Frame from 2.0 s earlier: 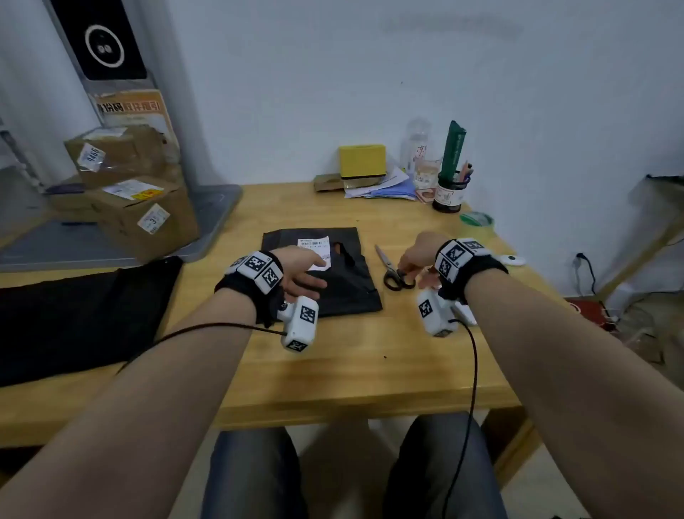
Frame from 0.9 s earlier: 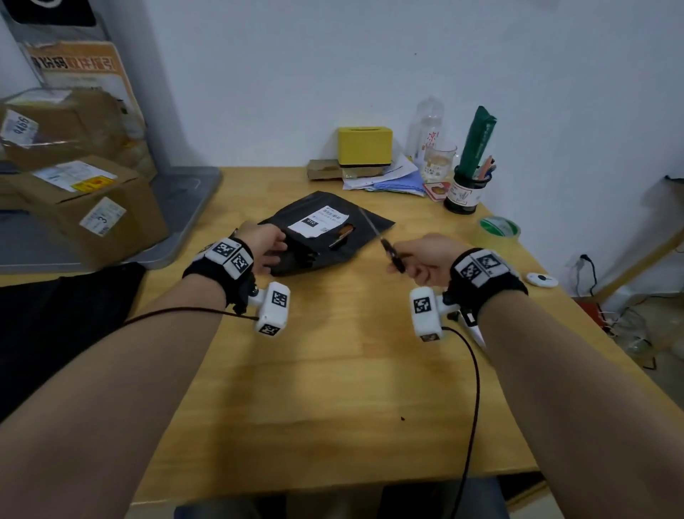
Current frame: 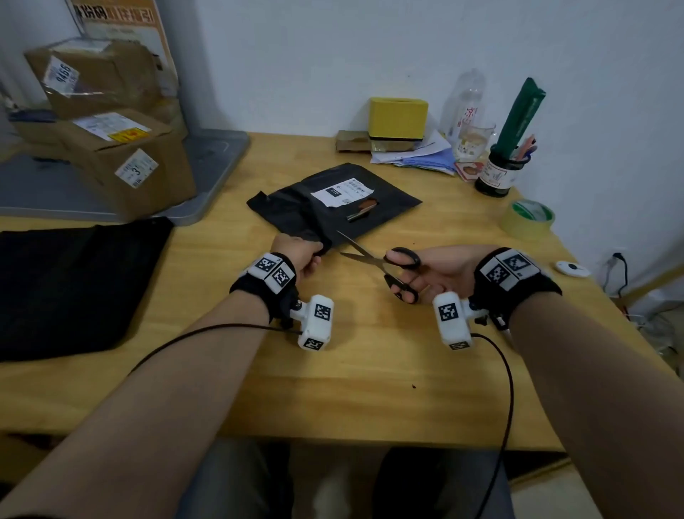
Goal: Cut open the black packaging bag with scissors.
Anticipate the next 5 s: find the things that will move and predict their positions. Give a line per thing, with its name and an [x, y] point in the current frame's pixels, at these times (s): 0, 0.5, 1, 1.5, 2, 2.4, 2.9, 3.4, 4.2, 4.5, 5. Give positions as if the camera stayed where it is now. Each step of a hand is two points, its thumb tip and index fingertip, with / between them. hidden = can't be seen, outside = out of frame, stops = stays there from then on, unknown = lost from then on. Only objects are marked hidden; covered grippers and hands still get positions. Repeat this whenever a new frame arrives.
black-handled scissors: [381, 263] [356, 258] [351, 256] [351, 257] [350, 257] [346, 255] [342, 251] [340, 249] [333, 245] [331, 245] [327, 245]
left hand: [320, 246]/[312, 241] [328, 251]/[324, 250] [331, 251]/[326, 249] [331, 253]/[324, 249] [331, 257]/[324, 252] [330, 257]/[325, 253] [330, 260]/[324, 252] [331, 265]/[326, 258] [334, 272]/[335, 267] [335, 276]/[337, 272] [338, 284]/[339, 282]
right hand: [386, 257]/[393, 295] [355, 251]/[369, 287] [344, 247]/[366, 280] [342, 246]/[366, 278] [337, 247]/[363, 279] [333, 244]/[358, 275] [330, 243]/[355, 273] [326, 240]/[352, 269] [320, 237]/[344, 262] [318, 236]/[343, 260] [314, 237]/[339, 258]

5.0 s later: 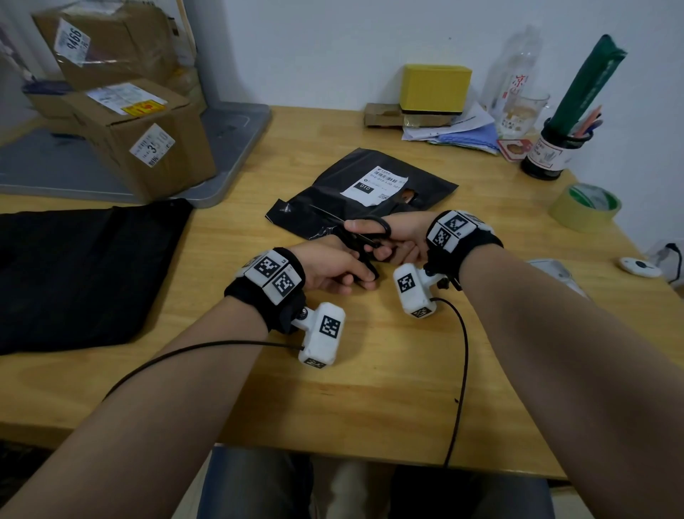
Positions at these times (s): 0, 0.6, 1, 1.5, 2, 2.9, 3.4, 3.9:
black plastic packaging bag: [362, 195] [375, 207] [377, 207] [379, 210] [380, 206] [367, 202] stops
black-handled scissors: [358, 234] [382, 252] [411, 268] [433, 270] [413, 262] [374, 255] [363, 243] [345, 236]
white shipping label: [374, 186] [388, 195] [388, 197] [390, 198] [390, 198] [374, 195] stops
left hand: [369, 278]/[370, 275] [369, 262]/[361, 265] [344, 248]/[340, 251] [363, 254]/[365, 255] [328, 231]/[327, 242] [313, 225]/[298, 233] [306, 232]/[294, 227] [311, 233]/[303, 227]
right hand: [344, 225]/[371, 249] [367, 248]/[394, 277] [392, 263]/[428, 297] [414, 265]/[452, 296] [399, 264]/[430, 295] [366, 247]/[402, 284] [349, 234]/[391, 267] [334, 224]/[366, 263]

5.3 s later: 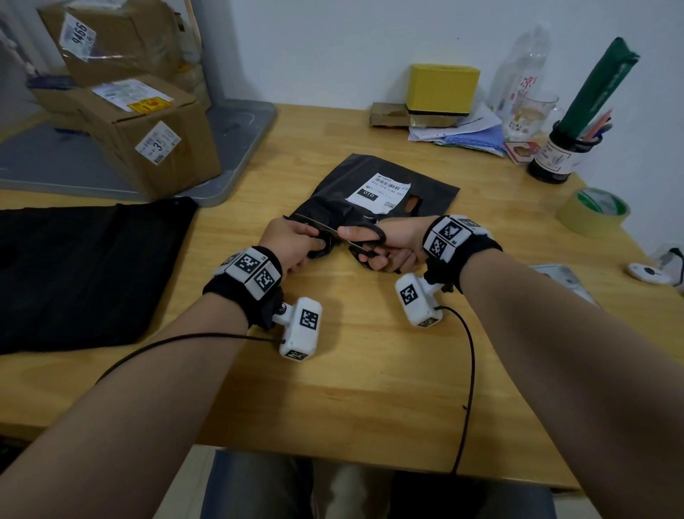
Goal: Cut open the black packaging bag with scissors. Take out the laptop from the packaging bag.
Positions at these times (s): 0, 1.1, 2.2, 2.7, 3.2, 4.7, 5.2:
black plastic packaging bag: [372, 201] [365, 197] [354, 193] [361, 199] [371, 209] stops
black-handled scissors: [345, 238] [339, 239] [334, 242] [350, 214] [451, 209] [418, 264] [418, 264]
white shipping label: [378, 194] [368, 193] [357, 191] [361, 192] stops
black plastic strip: hidden hidden [335, 272] [333, 266] [318, 266] [506, 214] [532, 232]
left hand: [323, 240]/[319, 233] [325, 251]/[326, 239] [338, 267]/[344, 255] [337, 265]/[337, 253] [329, 283]/[323, 275] [446, 204]/[442, 198] [352, 197]/[362, 192]
right hand: [333, 234]/[363, 261] [327, 232]/[358, 261] [317, 234]/[346, 257] [346, 214]/[362, 250] [450, 237]/[449, 241] [534, 230]/[516, 231] [411, 200]/[398, 210]

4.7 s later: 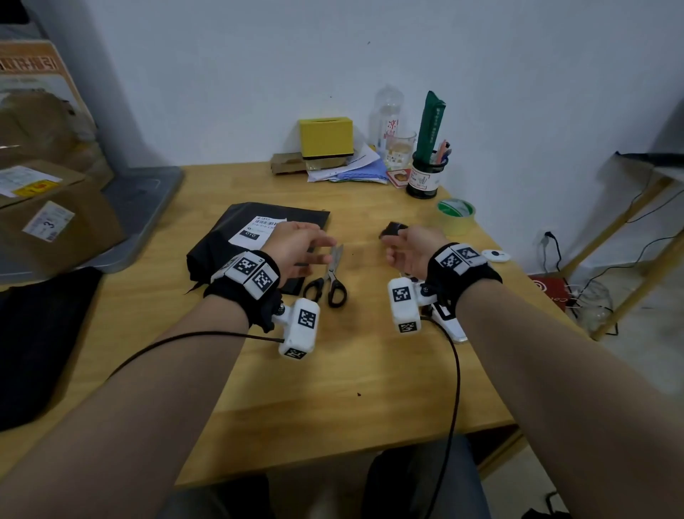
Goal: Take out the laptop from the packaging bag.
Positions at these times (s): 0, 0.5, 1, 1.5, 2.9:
white shipping label: [255, 232] [255, 232] [257, 230] [262, 218] [270, 213]
black plastic strip: [393, 229] [401, 240] stops
left hand: [320, 231]/[319, 227] [240, 238]/[250, 233] [207, 262]/[215, 256] [230, 263]/[242, 258] [212, 255]/[224, 247]
right hand: [401, 239]/[389, 242] [290, 232]/[284, 242] [265, 252]/[271, 263] [270, 245]/[274, 259] [294, 242]/[295, 237]

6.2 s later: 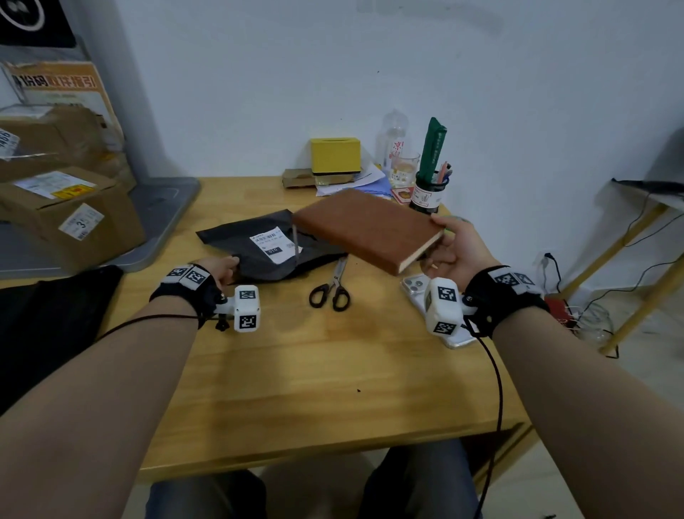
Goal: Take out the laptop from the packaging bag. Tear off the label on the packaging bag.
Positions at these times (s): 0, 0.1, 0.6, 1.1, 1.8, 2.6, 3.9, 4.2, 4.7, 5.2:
black plastic packaging bag: [273, 245] [272, 244] [276, 246] [277, 245] [263, 224] [259, 219] [287, 212] [284, 216] [287, 215] [284, 221]
brown leather notebook: [369, 229] [367, 214] [379, 197] [373, 209] [361, 213] stops
white shipping label: [276, 245] [276, 246] [279, 244] [279, 244] [275, 234] [274, 220] [297, 218] [294, 220] stops
left hand: [238, 259]/[236, 269] [240, 259]/[237, 267] [239, 254]/[227, 258] [251, 248]/[238, 252] [244, 240]/[247, 235] [252, 232]/[259, 232] [288, 224]/[289, 235] [283, 230]/[284, 238] stops
right hand: [431, 219]/[431, 233] [423, 211]/[423, 221] [398, 206]/[395, 212] [381, 217]/[381, 222] [297, 224]/[294, 229] [277, 248]/[281, 243] [289, 244]/[296, 240] [286, 237]/[289, 240] [292, 235]/[290, 240] [292, 232]/[297, 238]

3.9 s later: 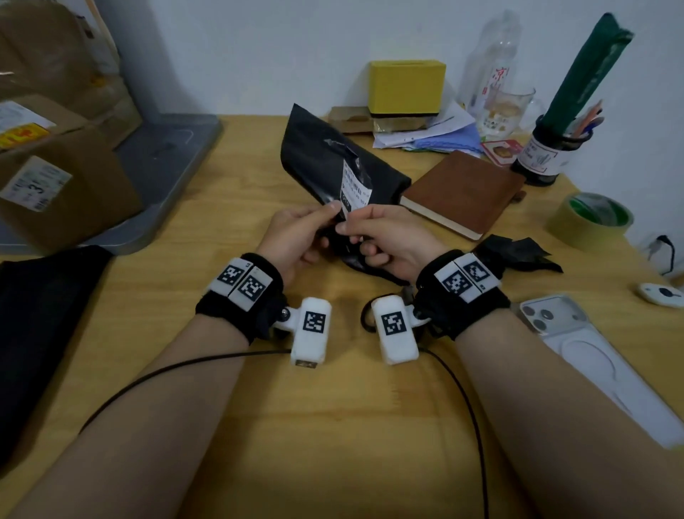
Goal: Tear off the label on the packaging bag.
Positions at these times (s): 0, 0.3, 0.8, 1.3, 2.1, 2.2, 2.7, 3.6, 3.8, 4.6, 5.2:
black plastic packaging bag: [340, 180] [334, 185] [337, 182] [333, 192] [334, 195] [334, 196] [336, 201] [341, 199] [341, 198] [342, 195] [342, 192]
white shipping label: [354, 190] [350, 192] [352, 192] [349, 200] [349, 197] [349, 197] [351, 197] [359, 191] [360, 188] [366, 182] [370, 177]
left hand: [339, 200]/[341, 217] [331, 207]/[332, 218] [336, 211]/[336, 215] [330, 213]/[331, 216] [327, 213]/[324, 216] [326, 213]/[325, 216] [327, 216]/[325, 219] [324, 217]/[326, 220] stops
right hand: [339, 230]/[350, 224] [335, 218]/[340, 223] [344, 214]/[339, 220] [344, 210]/[352, 219] [358, 198]/[360, 207] [360, 197]/[362, 205] [369, 196]/[367, 204] [380, 191]/[379, 201] [382, 190]/[380, 199] [393, 185]/[390, 194] [402, 177]/[400, 188]

